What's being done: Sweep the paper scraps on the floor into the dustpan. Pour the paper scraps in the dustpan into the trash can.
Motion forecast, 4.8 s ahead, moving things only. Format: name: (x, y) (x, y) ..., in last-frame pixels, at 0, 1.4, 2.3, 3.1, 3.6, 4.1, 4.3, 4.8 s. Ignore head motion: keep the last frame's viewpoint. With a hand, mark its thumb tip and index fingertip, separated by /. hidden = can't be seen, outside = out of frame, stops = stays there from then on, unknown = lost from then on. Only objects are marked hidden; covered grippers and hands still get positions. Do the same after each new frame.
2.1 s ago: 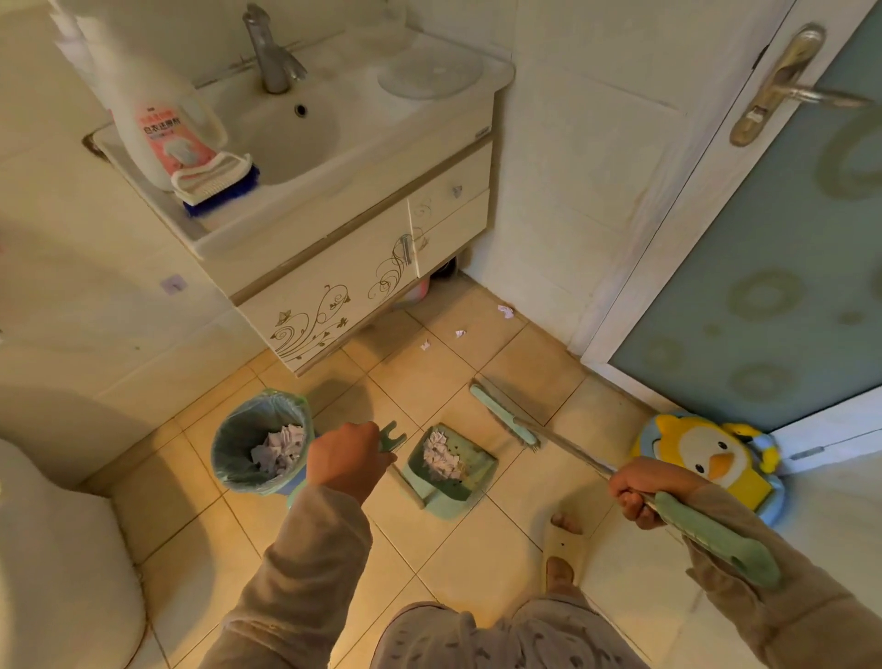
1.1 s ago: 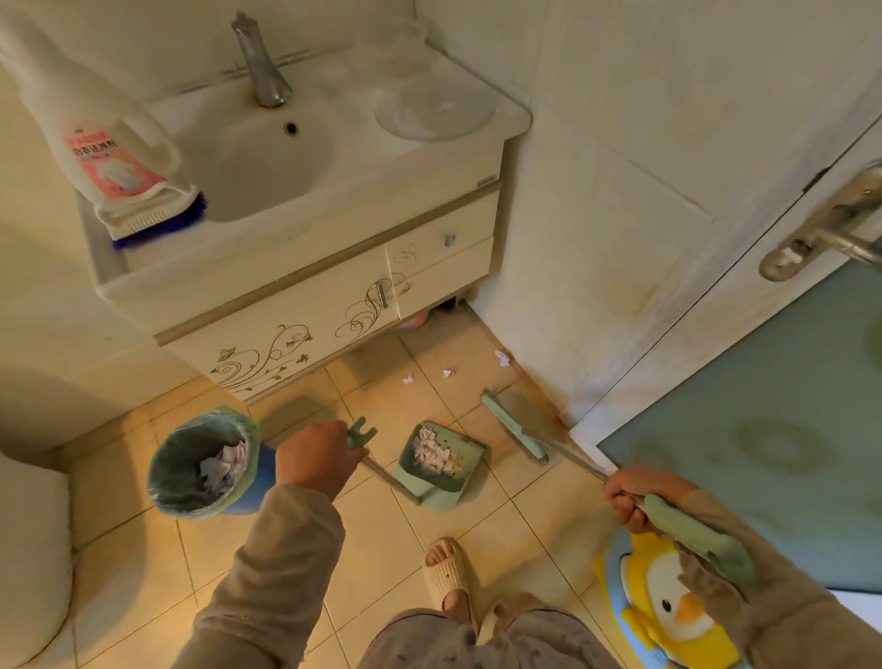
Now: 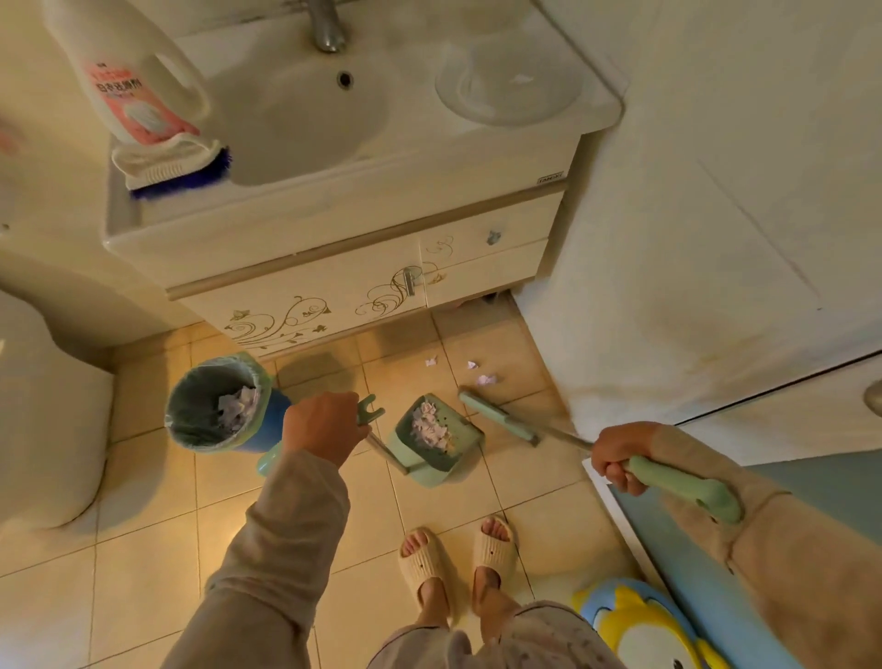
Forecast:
green broom with metal handle: (565, 437) (525, 444) (453, 398) (457, 454) (443, 466) (461, 519) (447, 518) (327, 595)
green long-handled dustpan: (423, 444) (394, 460) (354, 459) (339, 479) (342, 497) (361, 554) (336, 595) outside
pile of paper scraps: (429, 426) (380, 455) (301, 450) (280, 481) (280, 525) (319, 637) outside outside
left hand: (369, 412)/(351, 402) (351, 410)/(338, 400) (303, 437)/(283, 432) (295, 448)/(286, 441) (286, 546)/(269, 540) (320, 661)/(312, 664) outside outside
right hand: (607, 474)/(607, 471) (575, 464)/(579, 457) (481, 422)/(478, 432) (493, 487)/(484, 492) (466, 495)/(469, 498) (485, 531)/(492, 548) (475, 535)/(475, 540) (357, 613)/(349, 628)

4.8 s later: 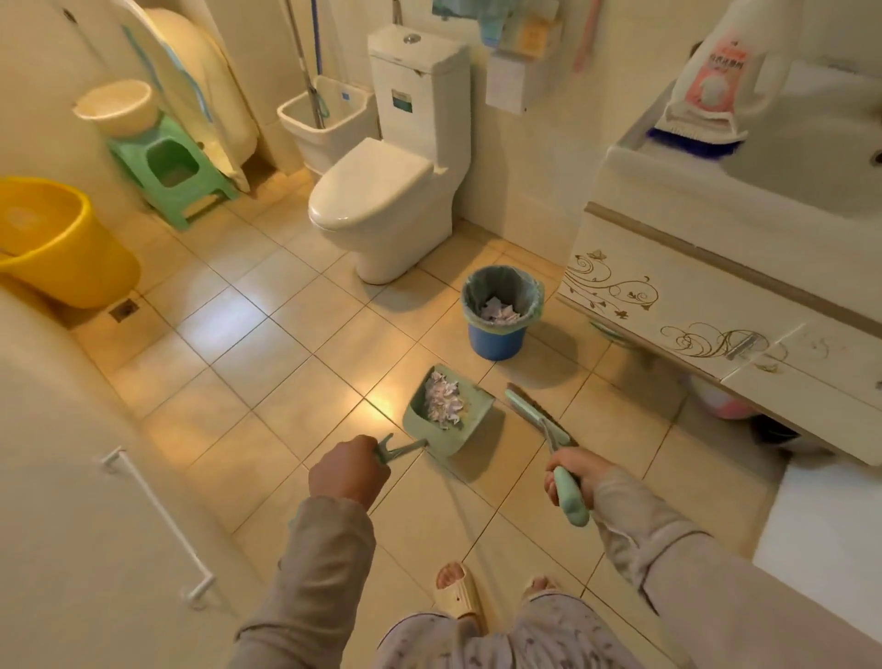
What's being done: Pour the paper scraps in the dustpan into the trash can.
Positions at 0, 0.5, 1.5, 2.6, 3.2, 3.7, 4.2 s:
green broom with metal handle: (553, 440) (542, 426) (560, 429) (565, 430) stops
green long-handled dustpan: (438, 419) (391, 362) (448, 263) (497, 271) (498, 273) (499, 259) (499, 276)
pile of paper scraps: (442, 399) (392, 337) (482, 280) (500, 314) stops
left hand: (380, 453)/(380, 451) (348, 422)/(345, 420) (401, 384)/(402, 353) (420, 354)/(448, 318) (413, 388)/(448, 366) (418, 352)/(455, 325) (409, 382)/(436, 346)
right hand: (551, 472)/(552, 470) (542, 458)/(544, 455) (567, 459)/(569, 454) (573, 465)/(577, 458) (574, 462)/(579, 456) (574, 463)/(577, 457) (575, 469)/(581, 462)

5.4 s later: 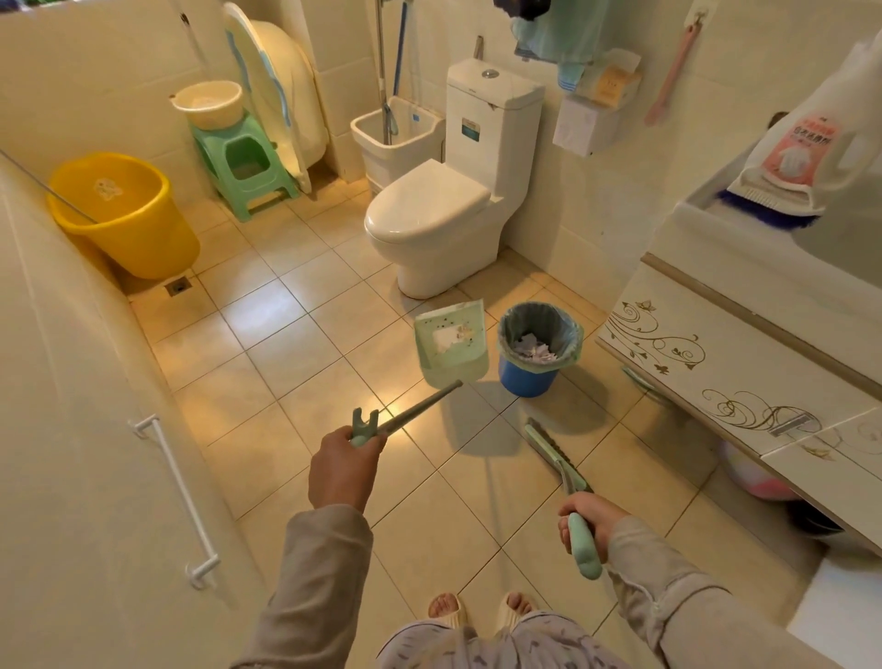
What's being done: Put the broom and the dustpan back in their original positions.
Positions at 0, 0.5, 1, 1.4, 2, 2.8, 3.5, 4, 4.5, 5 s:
green broom with metal handle: (568, 481) (540, 475) (524, 466) (532, 431) (433, 316) (314, 261) (213, 167) (200, 151) (244, 115) (269, 94)
green long-handled dustpan: (451, 353) (368, 508) (364, 498) (380, 449) (333, 362) (198, 260) (129, 187) (129, 133) (193, 105) (234, 77)
left hand: (379, 428)/(364, 428) (331, 486)/(319, 488) (348, 502)/(345, 493) (332, 451)/(326, 448) (279, 400)/(270, 401) (152, 267)/(149, 273) (93, 193)/(88, 197) (101, 129)/(105, 130) (167, 95)/(168, 93) (223, 65)/(231, 67)
right hand: (562, 518)/(567, 518) (531, 506)/(536, 506) (521, 484)/(523, 484) (533, 446)/(532, 436) (442, 326)/(438, 319) (324, 265)/(314, 259) (227, 171)/(217, 164) (208, 159)/(201, 147) (251, 121)/(247, 108) (268, 102)/(264, 93)

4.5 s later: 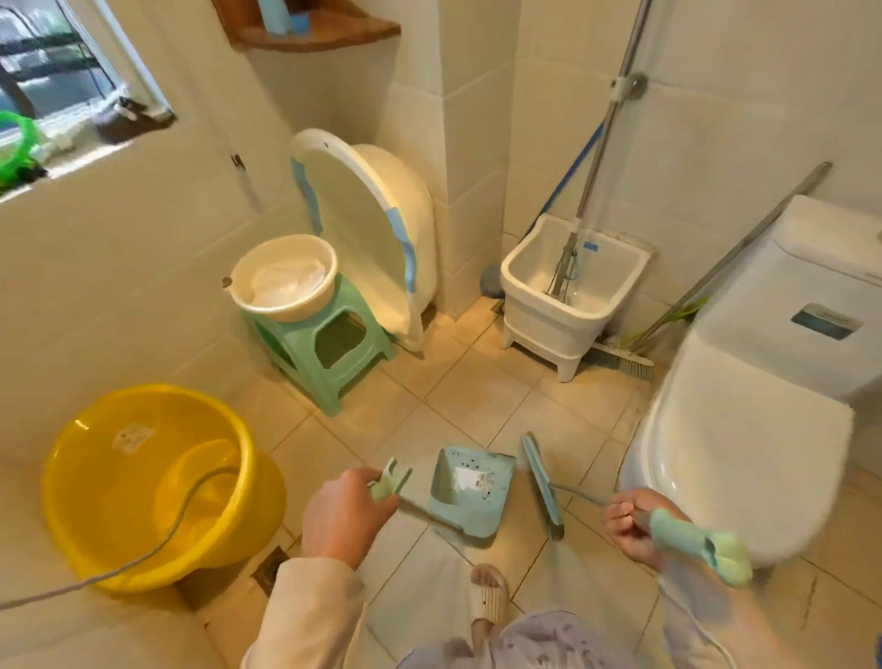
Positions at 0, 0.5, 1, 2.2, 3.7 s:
green broom with metal handle: (588, 497) (572, 388) (556, 375) (663, 218) (737, 194)
green long-handled dustpan: (464, 495) (477, 355) (505, 294) (636, 228) (679, 220)
left hand: (398, 486)/(383, 460) (446, 328)/(447, 317) (487, 263)/(495, 259) (683, 200)/(696, 220) (722, 170)/(729, 177)
right hand: (607, 508)/(620, 500) (577, 410)/(577, 399) (557, 393)/(564, 378) (694, 215)/(688, 211) (786, 160)/(756, 170)

